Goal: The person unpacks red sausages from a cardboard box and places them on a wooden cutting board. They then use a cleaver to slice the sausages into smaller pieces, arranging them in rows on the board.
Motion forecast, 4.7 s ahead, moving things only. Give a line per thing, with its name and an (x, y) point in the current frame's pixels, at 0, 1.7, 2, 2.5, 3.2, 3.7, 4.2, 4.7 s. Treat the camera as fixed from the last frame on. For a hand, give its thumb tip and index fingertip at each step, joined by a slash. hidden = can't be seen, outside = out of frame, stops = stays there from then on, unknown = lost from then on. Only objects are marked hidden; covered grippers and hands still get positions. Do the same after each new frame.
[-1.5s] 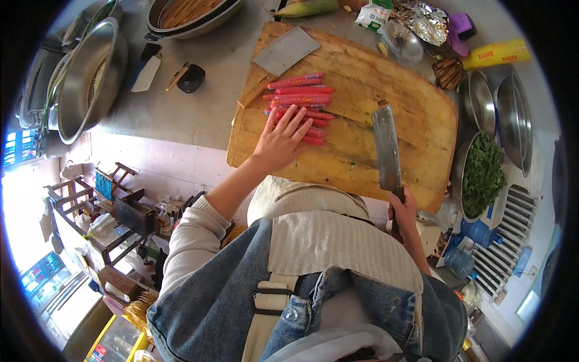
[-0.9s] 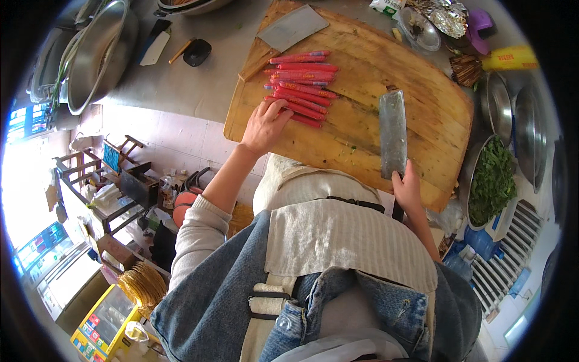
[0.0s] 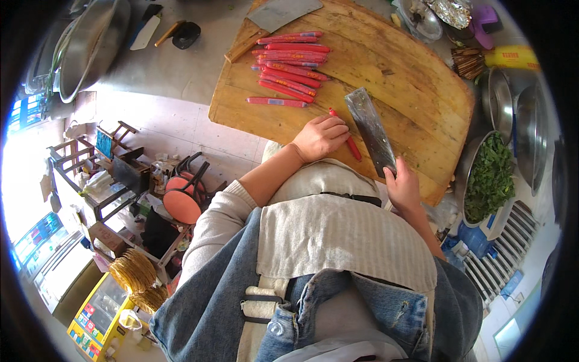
steel cleaver with dark blade: (371, 134) (358, 140) (361, 140) (361, 140) (360, 135) (359, 133) (369, 146) (366, 150)
left hand: (337, 144)/(346, 134) (335, 137)/(340, 130) (333, 136)/(338, 130) (335, 138)/(339, 130) (335, 136)/(340, 128) (335, 133)/(340, 126) (336, 133)/(341, 126) (338, 126)/(339, 113)
right hand: (385, 169)/(393, 159) (376, 179)/(384, 173) (381, 183)/(388, 174) (382, 187)/(389, 177) (391, 189)/(389, 173) (392, 184)/(389, 165) (395, 190)/(395, 172) (391, 196)/(394, 180)

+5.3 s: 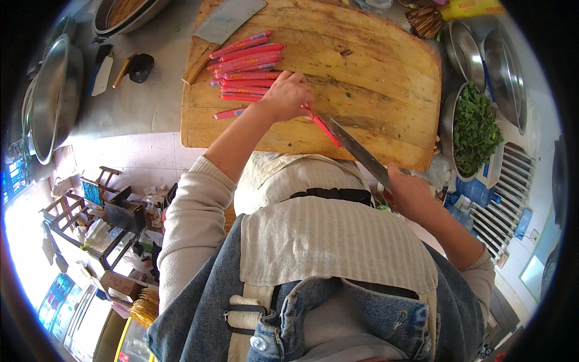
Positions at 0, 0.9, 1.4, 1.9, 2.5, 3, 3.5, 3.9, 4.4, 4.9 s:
steel cleaver with dark blade: (360, 154) (368, 134) (369, 125) (333, 132) (329, 128) (326, 122) (322, 120) (330, 131) (333, 135) (352, 148)
red wrapped sausage: (323, 126) (342, 92) (338, 78) stops
red wrapped sausage: (237, 112) (246, 114) (307, 126) (311, 126) stops
left hand: (308, 119)/(307, 109) (243, 124)/(245, 111) (300, 133)/(306, 120) (303, 134)/(308, 123) (302, 133)/(305, 126) (302, 132)/(305, 125) (300, 131)/(304, 124) (299, 126)/(291, 112) (298, 127)/(297, 115) (299, 126)/(296, 117)
right hand: (397, 191)/(391, 174) (386, 174)/(393, 164) (387, 163)/(392, 149) (363, 167)/(367, 158) (361, 166)/(363, 150) (365, 160)/(363, 144) (368, 156)/(361, 141) (378, 165)/(372, 149) (377, 168)/(375, 153) (404, 181)/(392, 160)

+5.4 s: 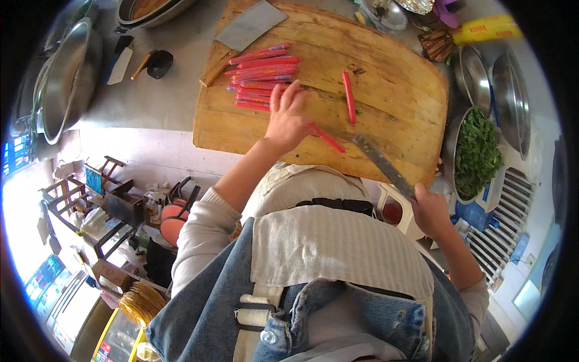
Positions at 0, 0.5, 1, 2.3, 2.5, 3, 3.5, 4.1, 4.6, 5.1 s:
steel cleaver with dark blade: (385, 167) (363, 155) (349, 142) (336, 136) (331, 133) (343, 142) (345, 147) (365, 166) (365, 151) (360, 130)
red wrapped sausage: (326, 138) (342, 93) stops
red wrapped sausage: (259, 107) (259, 107) (322, 140) (323, 138) (323, 138) (322, 139) (323, 141) (321, 139) (326, 107) (330, 89)
red wrapped sausage: hidden (261, 100) (261, 100) (261, 100) (261, 100) (261, 100) (261, 100) (261, 100) (254, 102) (308, 133)
left hand: (315, 129)/(312, 121) (251, 117)/(254, 105) (311, 146)/(319, 135) (312, 145)/(314, 137) (312, 143)/(315, 136) (311, 136)/(307, 126) (309, 136)/(309, 125) (308, 135)/(308, 124) (288, 102)/(289, 90) (298, 135)/(306, 126)
right hand: (412, 202)/(417, 194) (386, 191)/(392, 181) (375, 178)/(380, 166) (375, 171)/(371, 157) (372, 170)/(366, 154) (385, 180)/(380, 162) (387, 187)/(383, 166) (401, 200)/(400, 185) (392, 188)/(396, 177) (384, 169)/(388, 151)

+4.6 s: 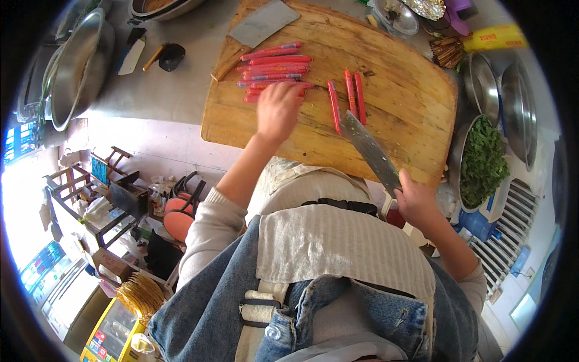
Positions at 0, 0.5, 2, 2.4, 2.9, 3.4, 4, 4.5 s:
steel cleaver with dark blade: (372, 153) (368, 132) (343, 140) (342, 140) (343, 139) (337, 133) (345, 136) (351, 144)
red wrapped sausage: (335, 107) (339, 90) (345, 93) stops
red wrapped sausage: (264, 98) (316, 131) (333, 138) stops
left hand: (297, 100)/(299, 89) (306, 134)/(315, 125) (316, 143)/(319, 133) (316, 143)/(320, 134) (316, 143)/(319, 133) (314, 142)/(318, 133) (315, 140)/(319, 132) (315, 131)/(313, 120)
right hand: (397, 192)/(402, 180) (390, 172)/(394, 155) (379, 176)/(382, 171) (383, 180)/(380, 172) (387, 178)/(381, 165) (382, 174)/(374, 159) (390, 168)/(383, 152) (396, 181)/(391, 164)

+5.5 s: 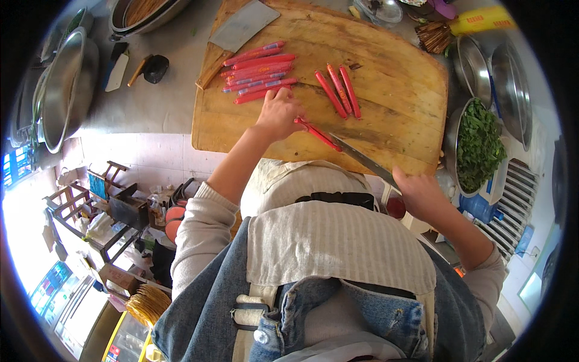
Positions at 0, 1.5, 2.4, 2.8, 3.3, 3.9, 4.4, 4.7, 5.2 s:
steel cleaver with dark blade: (365, 160) (352, 131) (328, 138) (326, 134) (320, 130) (332, 140) (343, 148) (352, 157) (369, 142)
red wrapped sausage: (319, 135) (335, 90) (338, 97) stops
red wrapped sausage: (259, 94) (299, 131) (313, 135) (313, 135) (313, 135) (314, 135) (314, 136) (313, 135) (319, 102)
left hand: (303, 129)/(303, 121) (290, 131)/(298, 123) (303, 142)/(307, 133) (303, 142)/(306, 134) (302, 142)/(305, 135) (301, 131)/(294, 120) (299, 130)/(297, 124) (299, 131)/(297, 123) (311, 108)/(312, 98)
right hand: (406, 191)/(401, 178) (376, 167)/(381, 152) (363, 172)/(367, 164) (368, 172)/(363, 161) (363, 164)/(357, 152) (381, 175)/(373, 160) (387, 188)/(384, 170) (399, 199)/(392, 177) (396, 186)/(403, 179)

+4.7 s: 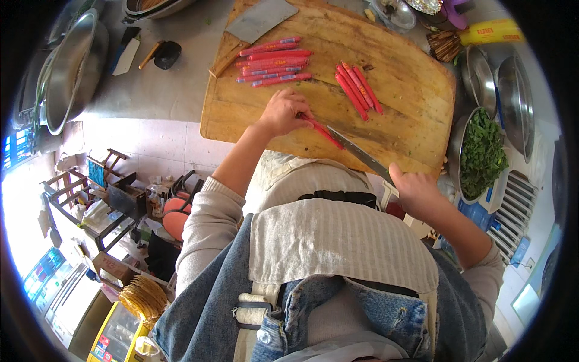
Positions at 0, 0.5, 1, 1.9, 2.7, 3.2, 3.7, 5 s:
steel cleaver with dark blade: (361, 156) (378, 142) (363, 136) (333, 129) (325, 122) (328, 123) (332, 127) (355, 130)
red wrapped sausage: (323, 132) (331, 100) (336, 95) stops
red wrapped sausage: (281, 80) (281, 80) (278, 101) (314, 125) (314, 126) (314, 127) (315, 127) (320, 99)
left hand: (309, 126)/(308, 118) (323, 105)/(324, 95) (266, 109)/(273, 99) (304, 131)/(308, 122) (303, 132)/(306, 123) (302, 131)/(305, 123) (299, 121)/(296, 109) (262, 73)/(266, 64)
right hand: (405, 200)/(399, 178) (402, 187)/(409, 180) (388, 173)/(391, 161) (367, 161)/(370, 155) (363, 157)/(362, 143) (371, 151)/(365, 138) (381, 158)/(373, 145) (382, 166)/(383, 153)

